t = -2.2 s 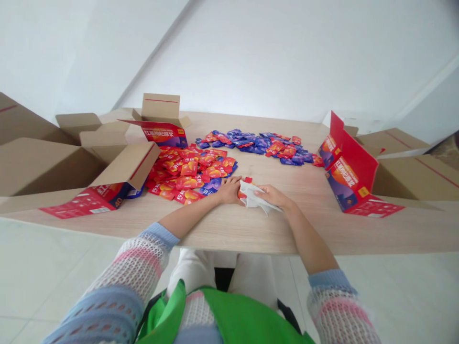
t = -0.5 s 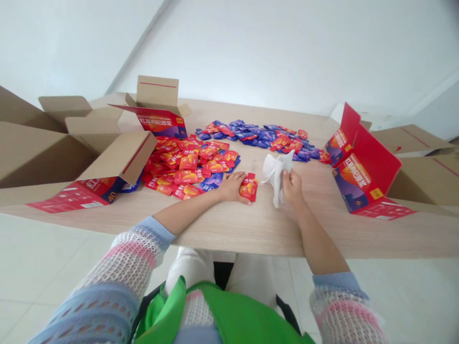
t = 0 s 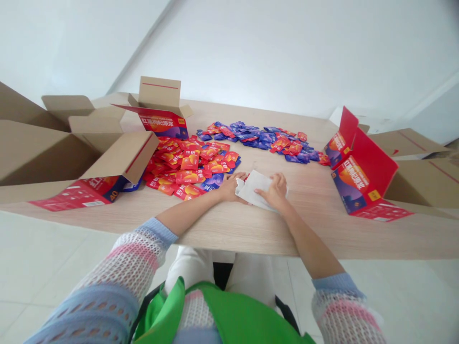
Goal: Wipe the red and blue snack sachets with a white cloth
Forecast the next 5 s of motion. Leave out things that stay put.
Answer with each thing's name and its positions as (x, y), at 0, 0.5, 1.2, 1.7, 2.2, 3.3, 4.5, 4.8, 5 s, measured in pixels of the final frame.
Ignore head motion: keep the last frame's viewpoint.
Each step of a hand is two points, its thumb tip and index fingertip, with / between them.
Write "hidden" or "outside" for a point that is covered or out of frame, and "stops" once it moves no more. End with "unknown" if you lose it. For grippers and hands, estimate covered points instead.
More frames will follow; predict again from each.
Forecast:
white cloth: (257, 189) (267, 185) (270, 186) (263, 189) (276, 183) (265, 185) (273, 187) (284, 186) (292, 187)
red snack sachet: (249, 191) (248, 194) (247, 196) (248, 202) (249, 193) hidden (257, 193) (261, 187) (261, 187)
left hand: (248, 206)/(251, 177) (250, 204)/(250, 176) (248, 206)/(252, 178) (245, 208)/(251, 184) (247, 206)/(251, 179) (250, 201)/(249, 182) (250, 201)/(251, 188) (252, 201)/(252, 183) (256, 198)/(253, 177)
right hand: (258, 187)/(271, 176) (250, 184)/(255, 182) (249, 188)/(257, 189) (245, 195)/(254, 196) (255, 184)/(264, 186) (247, 190)/(256, 191) (255, 182)/(264, 187) (267, 178)/(276, 183) (273, 178)/(281, 184)

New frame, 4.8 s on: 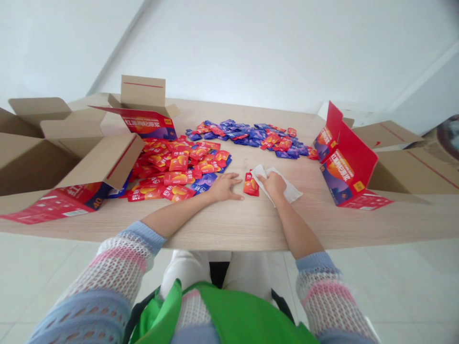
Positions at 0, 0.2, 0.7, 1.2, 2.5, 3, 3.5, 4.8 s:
white cloth: (275, 183) (283, 183) (283, 184) (277, 183) (254, 185) (272, 183) (258, 189) (253, 193)
red snack sachet: (251, 185) (251, 185) (244, 174) (241, 176) hidden (247, 186) (239, 187) hidden
left hand: (243, 199)/(243, 181) (247, 195)/(244, 175) (241, 184)/(241, 184) (252, 183)/(245, 173) unknown
right hand: (258, 175)/(267, 180) (264, 175)/(273, 180) (267, 174)/(273, 179) (263, 175)/(270, 181) (241, 182)/(245, 182) (255, 173)/(263, 177) (244, 180)/(249, 181) (239, 185)/(244, 184)

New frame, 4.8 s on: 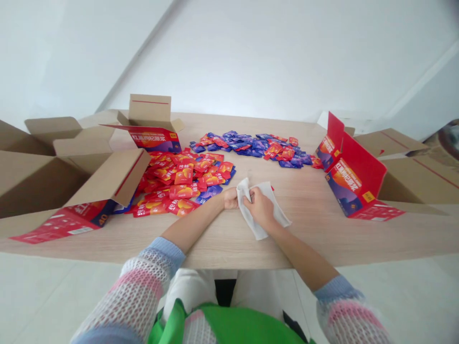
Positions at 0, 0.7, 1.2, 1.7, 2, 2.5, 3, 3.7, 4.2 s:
white cloth: (260, 204) (266, 201) (269, 196) (279, 194) (279, 194) (278, 196) (274, 193) (273, 193) (271, 196)
red snack sachet: hidden (246, 198) (250, 197) (213, 163) hidden hidden hidden hidden hidden
blue snack sachet: hidden hidden hidden hidden hidden hidden hidden (251, 146) (252, 198)
left hand: (250, 190)/(256, 190) (249, 193)/(255, 191) (250, 197)/(256, 194) (209, 168)/(206, 154) (202, 167)/(199, 162) (227, 162)/(227, 161) (262, 145)/(258, 138) (252, 151)/(253, 151) (253, 209)/(249, 207)
right hand: (246, 196)/(250, 195) (251, 193)/(257, 189) (259, 187)/(260, 187) (267, 183)/(271, 183) (267, 183)/(271, 183) (266, 185)/(269, 184) (259, 184)/(262, 183) (260, 185)/(262, 183) (268, 182)/(265, 185)

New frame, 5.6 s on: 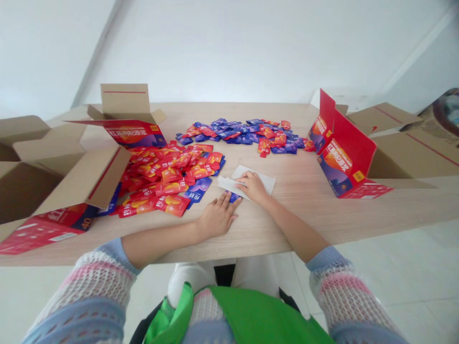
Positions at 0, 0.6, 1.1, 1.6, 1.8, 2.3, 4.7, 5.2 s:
white cloth: (245, 183) (251, 179) (252, 182) (246, 187) (243, 191) (263, 180) (256, 182) (236, 188)
left hand: (236, 216)/(239, 198) (236, 214)/(233, 201) (234, 215)/(231, 201) stops
right hand: (235, 186)/(234, 181) (250, 175)/(247, 171) (241, 182)/(242, 179) (241, 185)/(238, 180) (231, 197)/(229, 191) (254, 174)/(254, 171) (245, 180)/(242, 176) (236, 190)/(233, 188)

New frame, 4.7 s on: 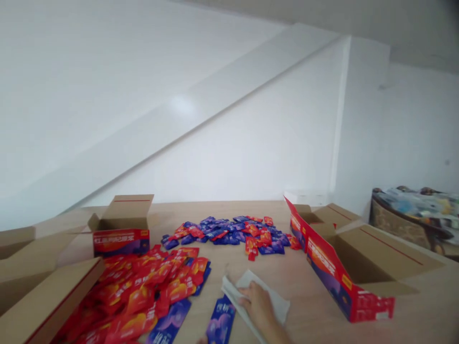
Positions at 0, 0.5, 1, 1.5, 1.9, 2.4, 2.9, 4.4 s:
white cloth: (252, 301) (228, 315) (254, 293) (233, 329) (256, 298) (247, 304) (235, 316) (267, 291)
blue snack sachet: hidden outside (223, 319) outside (227, 323) (226, 323) (211, 336) hidden
right hand: (239, 299)/(235, 292) (226, 319)/(223, 315) (243, 294)/(244, 284) (219, 334)/(216, 324) (246, 292)/(245, 286) (235, 307)/(236, 298) (223, 322)/(221, 310) (255, 287)/(260, 281)

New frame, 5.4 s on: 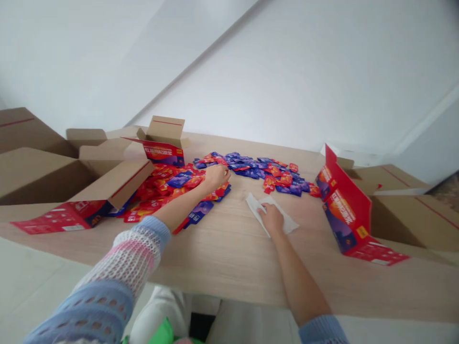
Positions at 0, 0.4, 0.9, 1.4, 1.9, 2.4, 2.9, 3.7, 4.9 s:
white cloth: (270, 213) (265, 213) (263, 211) (238, 213) (256, 201) (254, 212) (238, 205) (248, 208) (241, 217)
left hand: (228, 172)/(225, 173) (242, 174)/(240, 162) (245, 179)/(248, 174) unknown
right hand: (259, 208)/(262, 205) (254, 208)/(256, 205) (254, 206)/(254, 204) (242, 211)/(242, 208) (256, 205)/(258, 201) (244, 212)/(247, 207) (246, 213)/(244, 207) (251, 210)/(250, 209) (235, 219)/(236, 213)

